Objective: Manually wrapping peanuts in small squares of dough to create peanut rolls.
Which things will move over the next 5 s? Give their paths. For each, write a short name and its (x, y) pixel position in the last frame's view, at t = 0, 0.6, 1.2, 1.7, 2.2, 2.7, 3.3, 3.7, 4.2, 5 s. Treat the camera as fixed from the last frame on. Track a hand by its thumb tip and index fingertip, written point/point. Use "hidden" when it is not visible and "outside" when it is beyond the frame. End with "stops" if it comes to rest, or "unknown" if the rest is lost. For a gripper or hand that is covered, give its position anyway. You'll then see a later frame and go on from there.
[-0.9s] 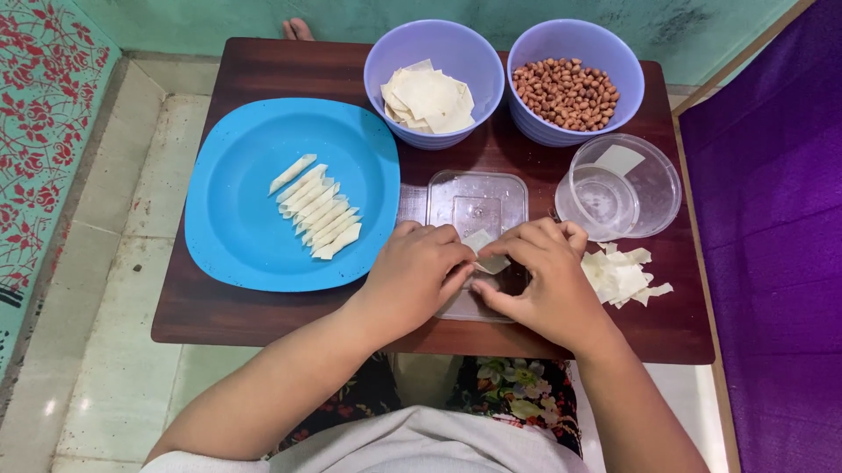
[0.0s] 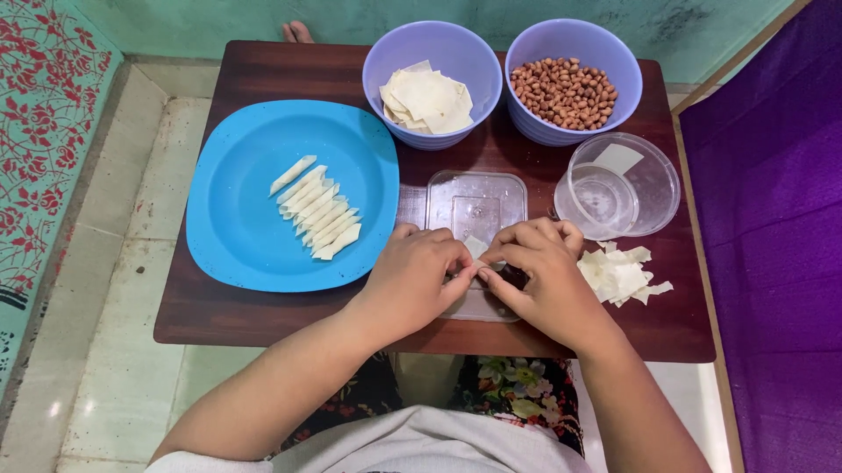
right hand: (483, 273)/(482, 269) (484, 278)/(484, 273) (483, 275)/(483, 259) (485, 280)/(485, 273) (484, 280)/(480, 264) (512, 271)/(489, 265) (491, 285)/(487, 272) (489, 280)/(489, 274) stops

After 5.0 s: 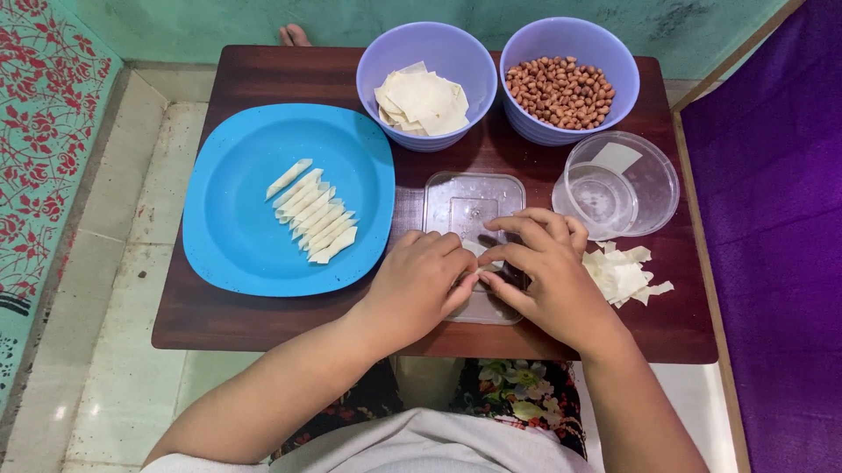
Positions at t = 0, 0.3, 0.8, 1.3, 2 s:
right hand: (486, 277)/(482, 266) (487, 278)/(485, 271) (485, 278)/(485, 265) (485, 275)/(484, 266) (500, 258)/(492, 244)

